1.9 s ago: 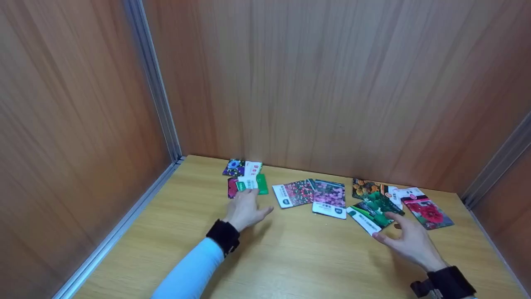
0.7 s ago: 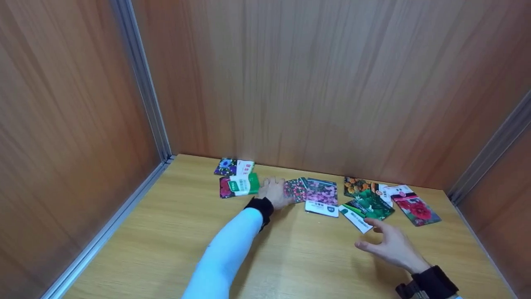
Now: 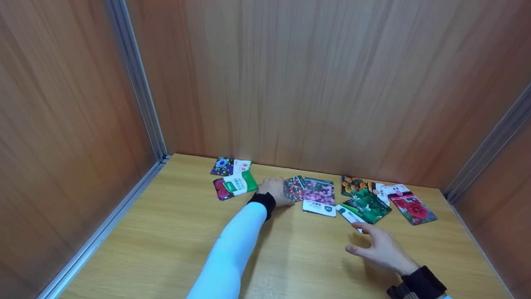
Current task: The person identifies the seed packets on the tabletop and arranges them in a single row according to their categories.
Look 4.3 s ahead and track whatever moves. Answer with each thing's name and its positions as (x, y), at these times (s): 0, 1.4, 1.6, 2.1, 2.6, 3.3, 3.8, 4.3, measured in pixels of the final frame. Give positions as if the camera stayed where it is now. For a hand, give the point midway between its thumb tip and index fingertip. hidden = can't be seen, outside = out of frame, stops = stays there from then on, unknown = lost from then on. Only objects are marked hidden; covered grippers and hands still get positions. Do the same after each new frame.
seed packet with small red and pink flowers: (289, 189) (277, 189) (281, 192) (288, 211) (289, 229) (295, 218) (301, 200) (287, 204)
left hand: (284, 192) (266, 181) (270, 184) (282, 200) (283, 217) (284, 197) (291, 197) (279, 198)
right hand: (345, 235) (339, 232) (333, 231) (317, 222) (305, 217) (310, 217) (310, 208) (303, 222)

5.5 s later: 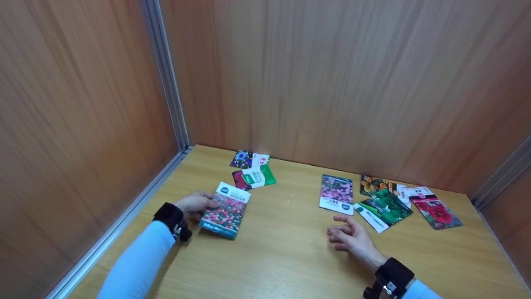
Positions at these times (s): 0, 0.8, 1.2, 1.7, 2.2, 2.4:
seed packet with small red and pink flowers: (226, 211) (200, 219) (198, 220) (194, 216) stops
left hand: (217, 203) (189, 218) (187, 216) (203, 189) (239, 174) (261, 179)
right hand: (329, 223) (334, 228) (336, 228) (339, 215) (344, 204) (348, 201)

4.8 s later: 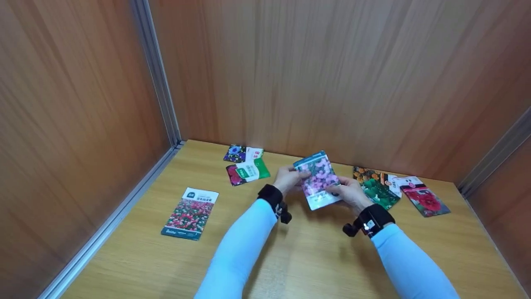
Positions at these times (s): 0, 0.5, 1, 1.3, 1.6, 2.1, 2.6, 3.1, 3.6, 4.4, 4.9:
seed packet with purple-pink flowers: (319, 180) (315, 197) (316, 204) (310, 193) (305, 191) (283, 205) (254, 217) (244, 224) (237, 223) (233, 222) (232, 223)
left hand: (304, 172) (302, 176) (309, 197) (302, 185) (296, 184) (274, 197) (242, 209) (226, 219) (218, 219) (215, 216) (215, 215)
right hand: (322, 185) (321, 196) (318, 187) (321, 187) (309, 191) (287, 206) (264, 213) (254, 218) (248, 217) stops

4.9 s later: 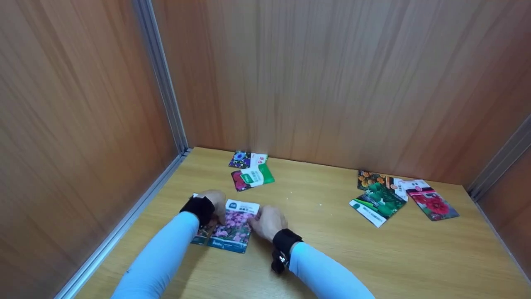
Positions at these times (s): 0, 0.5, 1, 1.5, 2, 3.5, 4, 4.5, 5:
green vegetable seed packet: (378, 204) (378, 204) (378, 204) (378, 204) (371, 205) (347, 192) (329, 195) (313, 199) (290, 209)
left hand: (220, 220) (232, 205) (269, 193) (313, 196) (339, 210) (336, 197) (318, 198) (300, 198) (277, 202)
right hand: (248, 221) (262, 211) (287, 197) (321, 196) (367, 195) (354, 198) (333, 194) (317, 200) (300, 209)

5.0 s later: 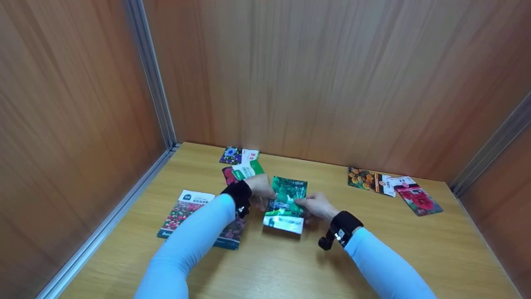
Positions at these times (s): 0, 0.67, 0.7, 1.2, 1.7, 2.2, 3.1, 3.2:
green vegetable seed packet: (285, 205) (271, 220) (271, 220) (267, 223) (266, 230) stops
left hand: (270, 198) (256, 212) (256, 213) (252, 218) (249, 226) (248, 214) (245, 168) (243, 167)
right hand: (293, 205) (280, 220) (279, 220) (277, 224) (276, 230) (278, 235) (284, 224) (291, 220)

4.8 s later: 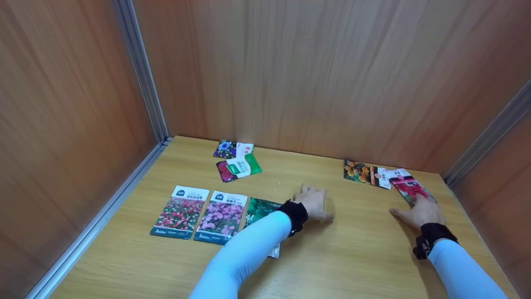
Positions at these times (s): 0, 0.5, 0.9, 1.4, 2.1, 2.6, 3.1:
seed packet with large red flower: (411, 188) (410, 187) (409, 197) (410, 202) (392, 185) (356, 208) (349, 208)
left hand: (326, 205) (339, 211) (337, 209) (338, 209) (346, 203) (354, 191) (333, 198)
right hand: (399, 205) (401, 205) (401, 213) (414, 218) (399, 192) (360, 202) (362, 194)

